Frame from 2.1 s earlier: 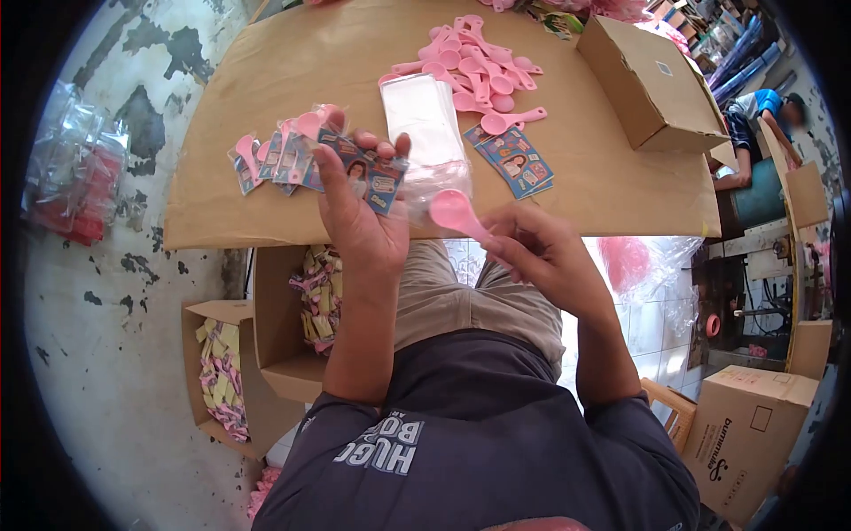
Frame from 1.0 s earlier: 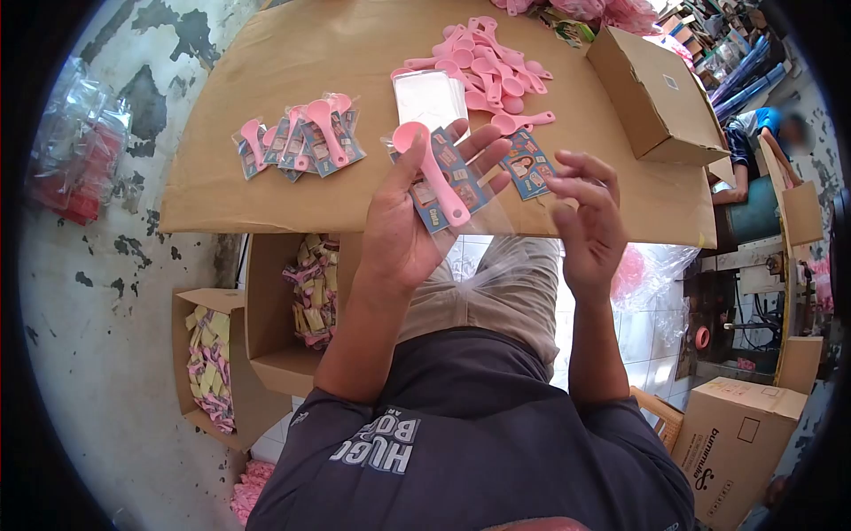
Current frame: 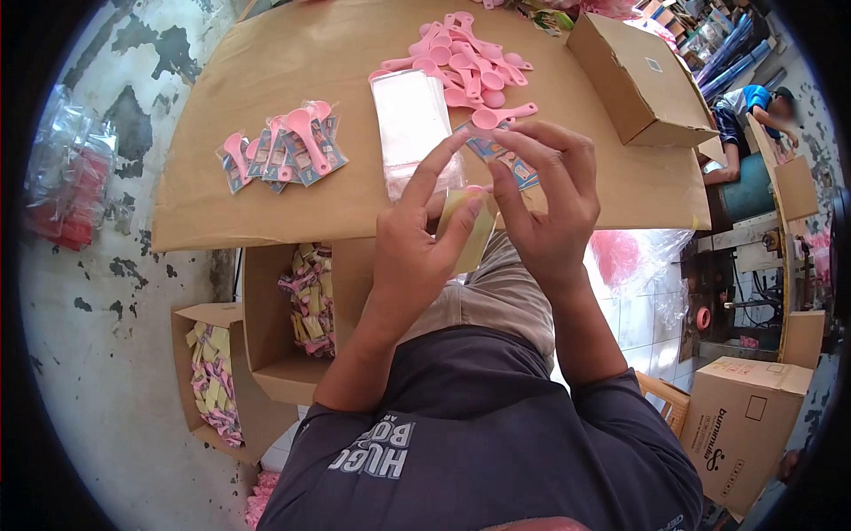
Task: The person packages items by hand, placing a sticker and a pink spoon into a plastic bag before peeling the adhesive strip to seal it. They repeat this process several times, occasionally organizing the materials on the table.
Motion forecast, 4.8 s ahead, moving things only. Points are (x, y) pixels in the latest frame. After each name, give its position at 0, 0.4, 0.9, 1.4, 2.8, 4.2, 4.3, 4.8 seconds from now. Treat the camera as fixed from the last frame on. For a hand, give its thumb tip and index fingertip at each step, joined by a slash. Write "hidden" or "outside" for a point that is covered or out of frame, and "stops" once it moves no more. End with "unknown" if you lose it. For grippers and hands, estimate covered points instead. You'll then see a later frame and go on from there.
clear bag with blue sticker card: (467, 230) (475, 230) (463, 221) (464, 215) (270, 153) (274, 158) (275, 154) (272, 162)
pile of bagged pink spoons: (281, 147) (281, 147) (281, 147) (281, 147) (281, 147) (249, 133) (248, 130) (244, 137)
left hand: (475, 200)/(457, 139) (488, 208)/(481, 137) (465, 190)/(467, 172) (452, 190)/(455, 165) (284, 159)/(291, 126) (251, 169)/(263, 141) (252, 168)/(264, 139) (425, 252)/(439, 230)
right hand: (501, 159)/(506, 133) (506, 150)/(509, 133) (650, 146)/(653, 150) (495, 185)/(487, 171) (522, 187)/(527, 182) (559, 291)/(560, 294) (566, 284)/(573, 283) (495, 240)/(494, 224)

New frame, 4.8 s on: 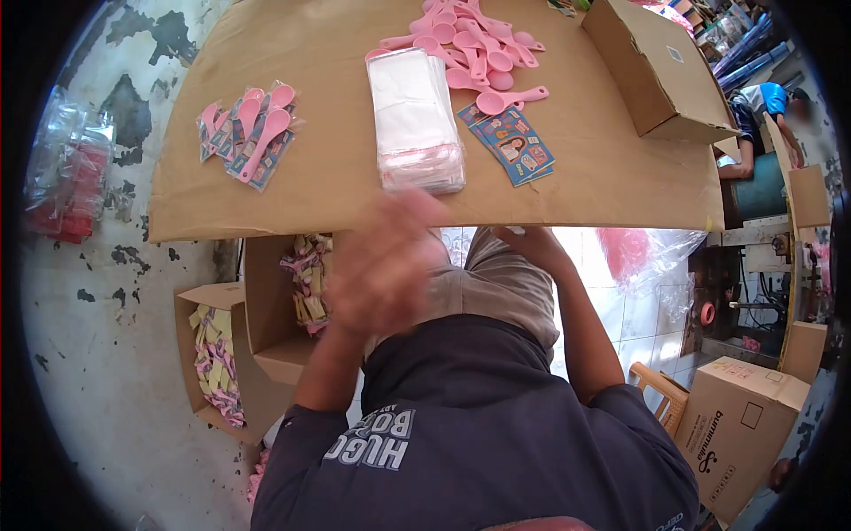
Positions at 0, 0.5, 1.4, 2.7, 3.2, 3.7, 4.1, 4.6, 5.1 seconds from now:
blue sticker card: (517, 145) (517, 145) (517, 145) (555, 121) (463, 164) (473, 173) (451, 162) (459, 171) (449, 184)
clear plastic bag: hidden hidden hidden (337, 117) (373, 157) (399, 165) (452, 169) (470, 180) (465, 208)
left hand: (416, 256)/(430, 235) (536, 347)/(556, 299) (564, 400)/(581, 250) (339, 116)/(342, 109) (379, 141)/(387, 123) (408, 151)/(412, 128) (447, 162)/(448, 139) (468, 176)/(449, 109) (451, 157)/(435, 66)
right hand: (499, 228)/(499, 211) (477, 318)/(460, 287) (660, 283)/(621, 82) (576, 139)/(573, 127) (490, 182)/(485, 169) (505, 189)/(503, 175) (498, 178)/(499, 165) (497, 192)/(485, 167) (477, 203)/(497, 210)

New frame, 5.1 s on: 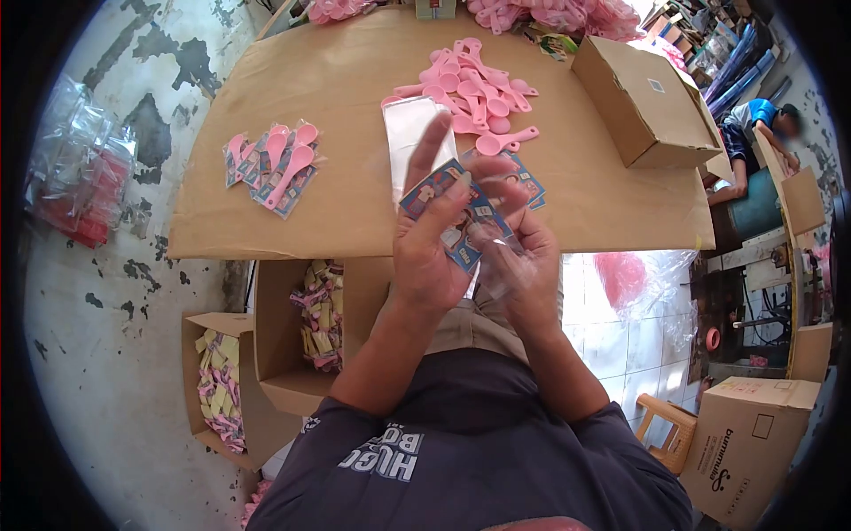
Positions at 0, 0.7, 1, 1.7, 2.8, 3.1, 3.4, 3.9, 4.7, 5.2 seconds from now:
pink plastic spoon: (504, 141) (503, 139) (508, 141) (453, 228) (421, 190) (441, 199) (468, 253) hidden hidden hidden
blue sticker card: (455, 212) (356, 200) (339, 219) (353, 191) (433, 207) (447, 218) (494, 218) (465, 253) (466, 252) (463, 240)
clear plastic bag: (468, 228) (368, 205) (355, 222) (365, 195) (435, 213) (450, 223) (497, 214) (466, 241) (468, 247) (463, 240)
left hand: (456, 184)/(443, 113) (330, 163)/(340, 139) (313, 192)/(323, 164) (303, 169)/(323, 133) (409, 166)/(447, 148) (425, 167)/(475, 156) (417, 180)/(447, 149) (471, 219)/(458, 173) (467, 225)/(461, 196) (456, 216)/(455, 202)
right hand: (478, 226)/(495, 233) (541, 132)/(538, 123) (538, 143)/(533, 133) (486, 259)/(479, 244) (504, 267)/(503, 242) (481, 235)/(462, 213) (522, 205)/(531, 160) (501, 198)/(503, 174) (609, 146)/(612, 143) (496, 220)/(493, 207)

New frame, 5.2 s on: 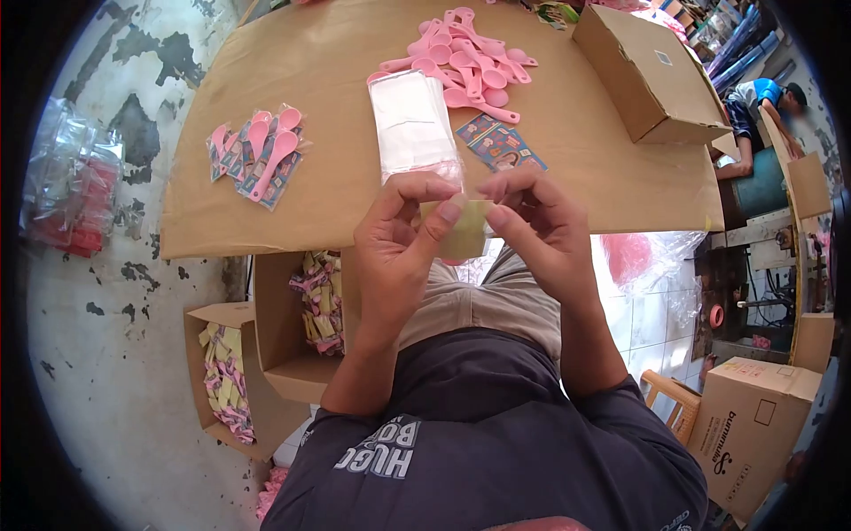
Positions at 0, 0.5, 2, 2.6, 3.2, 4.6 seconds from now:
pink plastic spoon: hidden hidden (356, 201) (281, 152) (309, 127) (309, 127)
blue sticker card: (459, 230) (475, 235) (351, 204) (288, 158) (309, 138) (309, 138)
clear plastic bag: (459, 230) (475, 233) (362, 198) (287, 154) (309, 133) (309, 133)
blue sticker card: (505, 149) (505, 149) (505, 149) (505, 149) (505, 149) (502, 172)
left hand: (449, 203)/(448, 188) (438, 209)/(441, 192) (344, 206)/(336, 189) (275, 179)/(265, 164) (342, 149)/(335, 143) (351, 132)/(361, 110)
right hand: (495, 206)/(492, 191) (520, 200)/(509, 197) (428, 196)/(413, 148) (574, 315)/(564, 307) (567, 269)/(573, 260) (517, 170)/(510, 161)

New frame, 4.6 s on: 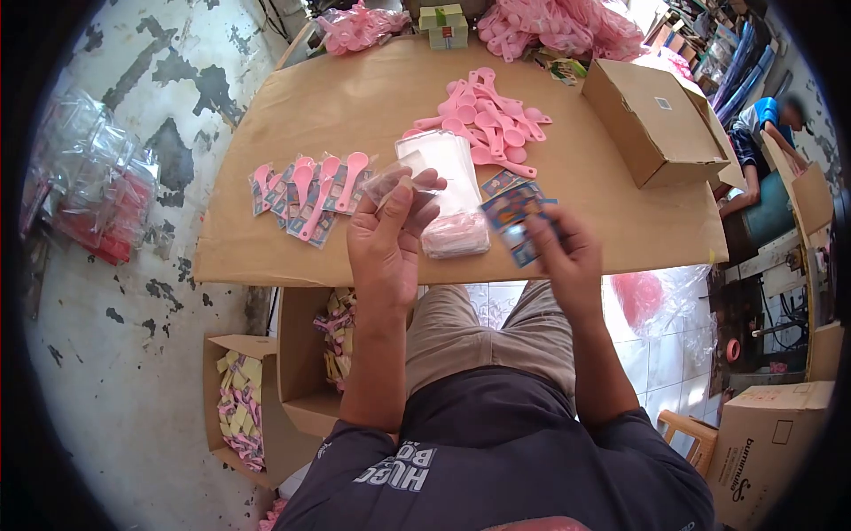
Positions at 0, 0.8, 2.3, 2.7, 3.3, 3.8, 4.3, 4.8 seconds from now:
blue sticker card: (521, 222) (511, 217) (455, 230) (427, 221) (381, 245) (387, 228) (380, 239) (379, 241)
clear plastic bag: (396, 182) (453, 199) (463, 235) (428, 227) (405, 253) (411, 237) (400, 246) (396, 246)
pile of loose pink spoons: (487, 119) (487, 119) (487, 119) (487, 119) (487, 119) (487, 119) (487, 119) (506, 124)
left hand: (399, 184)/(406, 166) (450, 188)/(456, 159) (449, 194)/(428, 132) (423, 190)/(425, 153) (349, 208)/(355, 180) (370, 197)/(378, 167) (370, 211)/(377, 184) (370, 212)/(376, 184)
right hand: (534, 219)/(528, 212) (522, 228)/(515, 229) (485, 244)/(491, 250) (489, 235)/(514, 231) outside (581, 522)/(540, 516) (479, 103)/(474, 84) (497, 107)/(490, 91)

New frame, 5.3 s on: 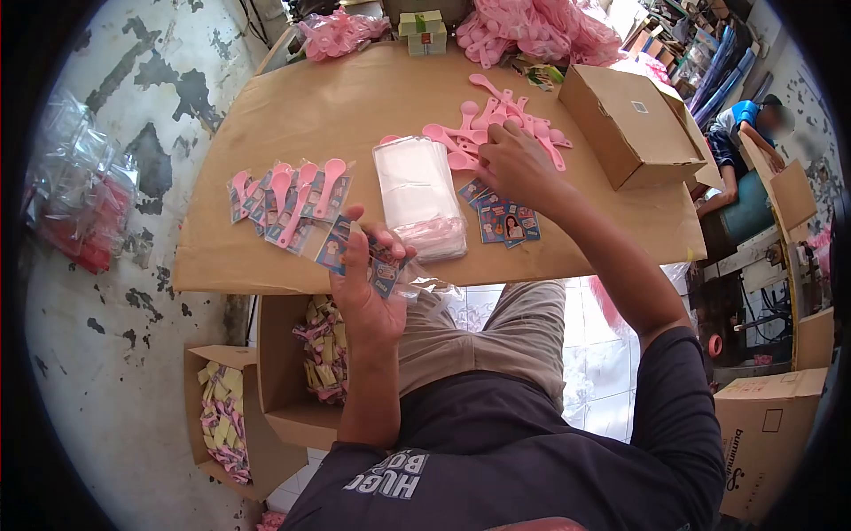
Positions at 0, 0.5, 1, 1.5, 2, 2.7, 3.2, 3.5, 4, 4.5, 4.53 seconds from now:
blue sticker card: (362, 258) (332, 243) (381, 234) (437, 247) (435, 257) (467, 272) (469, 280) (482, 290) (462, 267) stops
clear plastic bag: (379, 265) (345, 245) (391, 240) (438, 249) (437, 260) (468, 264) (471, 269) (484, 286) (463, 267) stops
pink plastic spoon: (468, 162) (503, 130) (422, 260) (426, 229) (430, 239) (461, 309) hidden hidden hidden (466, 303) (466, 304)
left hand: (350, 230)/(358, 201) (297, 225)/(308, 192) (351, 214)/(373, 180) (413, 217)/(437, 190) (418, 211)/(456, 191) (473, 239)/(466, 205) (481, 271)/(470, 208) (481, 269)/(470, 230) (456, 236)/(455, 225) (444, 246)/(445, 224) (443, 247)/(445, 225)
right hand: (478, 169)/(489, 159) (504, 141)/(504, 143) (469, 286)/(456, 265) (470, 272)/(492, 224) (475, 265)/(448, 248) (513, 225)/(532, 195) (495, 216)/(492, 202) (561, 182)/(563, 171) (512, 238)/(506, 225) (494, 234)/(490, 228) (496, 233)/(491, 227)

